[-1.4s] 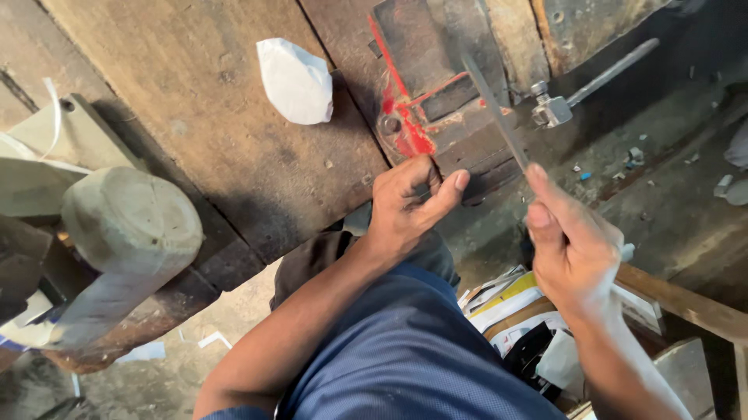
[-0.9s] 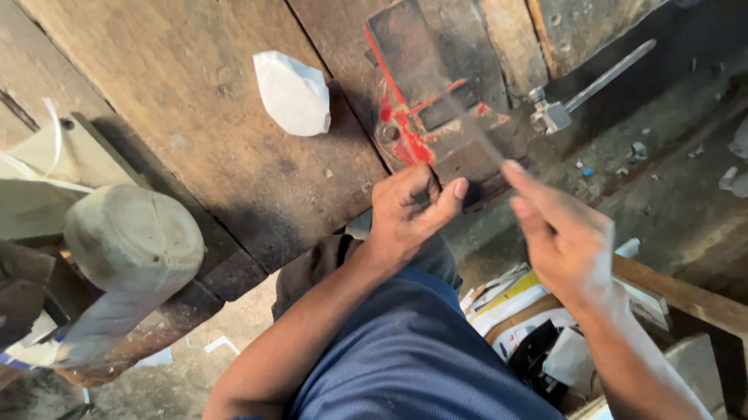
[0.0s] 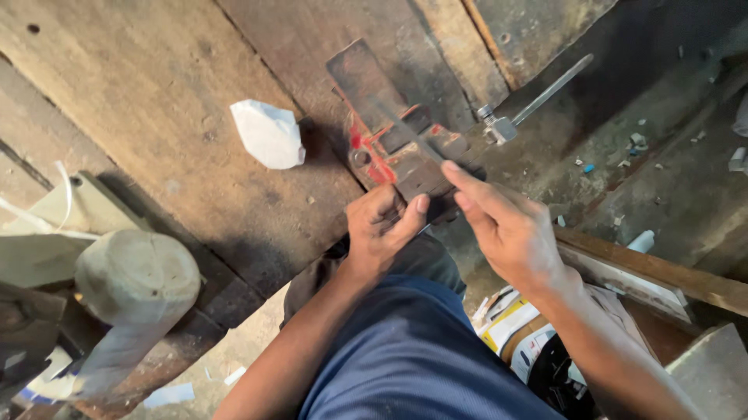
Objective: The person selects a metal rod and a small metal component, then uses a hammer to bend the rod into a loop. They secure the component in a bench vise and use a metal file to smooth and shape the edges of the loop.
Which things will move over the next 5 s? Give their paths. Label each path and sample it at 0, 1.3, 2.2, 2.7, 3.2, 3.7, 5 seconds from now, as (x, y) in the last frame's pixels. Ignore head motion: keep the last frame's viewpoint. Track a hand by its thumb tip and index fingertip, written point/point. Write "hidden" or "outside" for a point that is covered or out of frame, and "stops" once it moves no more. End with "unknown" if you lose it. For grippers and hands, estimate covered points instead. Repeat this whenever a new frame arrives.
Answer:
metal file with red handle: (425, 148) (431, 140) (464, 169) (433, 137) (442, 138) (482, 182) (479, 143)
right hand: (469, 209)/(463, 176) (472, 195)/(465, 162) (492, 223)/(486, 186) (477, 190)/(470, 159) (480, 205)/(475, 169) (493, 211)/(489, 176) (506, 213)/(506, 182)

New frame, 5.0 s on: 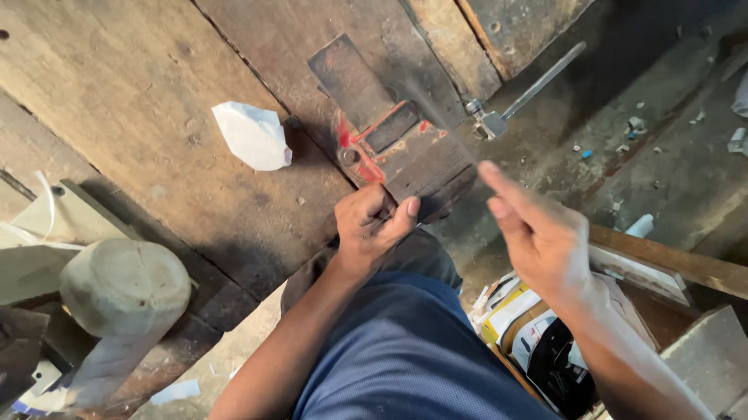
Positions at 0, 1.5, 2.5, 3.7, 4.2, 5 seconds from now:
metal file with red handle: (459, 140) (450, 130) (436, 140) (452, 147) (484, 180) (399, 4)
thin metal rod with clamp fitting and dark handle: (415, 204) (408, 199) (411, 207) (414, 208) (416, 206) (398, 222)
left hand: (412, 203)/(387, 219) (408, 201)/(387, 219) (412, 207)/(388, 224) (411, 206)/(388, 224) (414, 205)/(388, 221) (412, 231)/(397, 226)
right hand: (491, 209)/(489, 179) (493, 197)/(490, 169) (475, 199)/(469, 164) (485, 196)/(478, 163) (510, 230)/(507, 198) (498, 167)/(455, 125)

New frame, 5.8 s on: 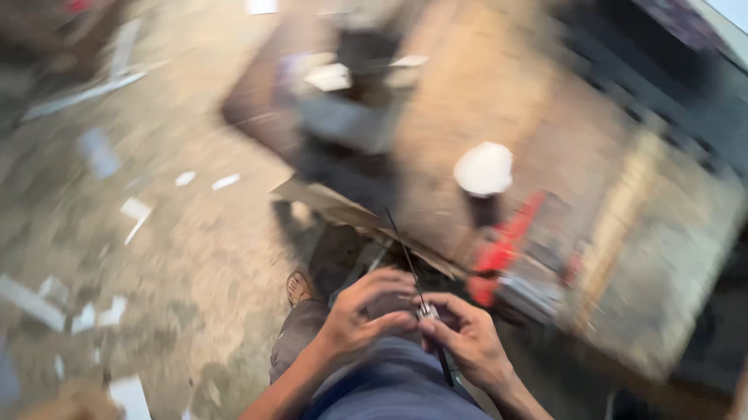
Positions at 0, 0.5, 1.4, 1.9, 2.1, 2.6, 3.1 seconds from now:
thin metal rod with clamp fitting and dark handle: (424, 308) (30, 413) outside outside outside outside outside
left hand: (402, 315)/(402, 294) outside outside outside outside outside outside
right hand: (423, 324)/(415, 302) (66, 408)/(76, 392) outside outside outside outside outside

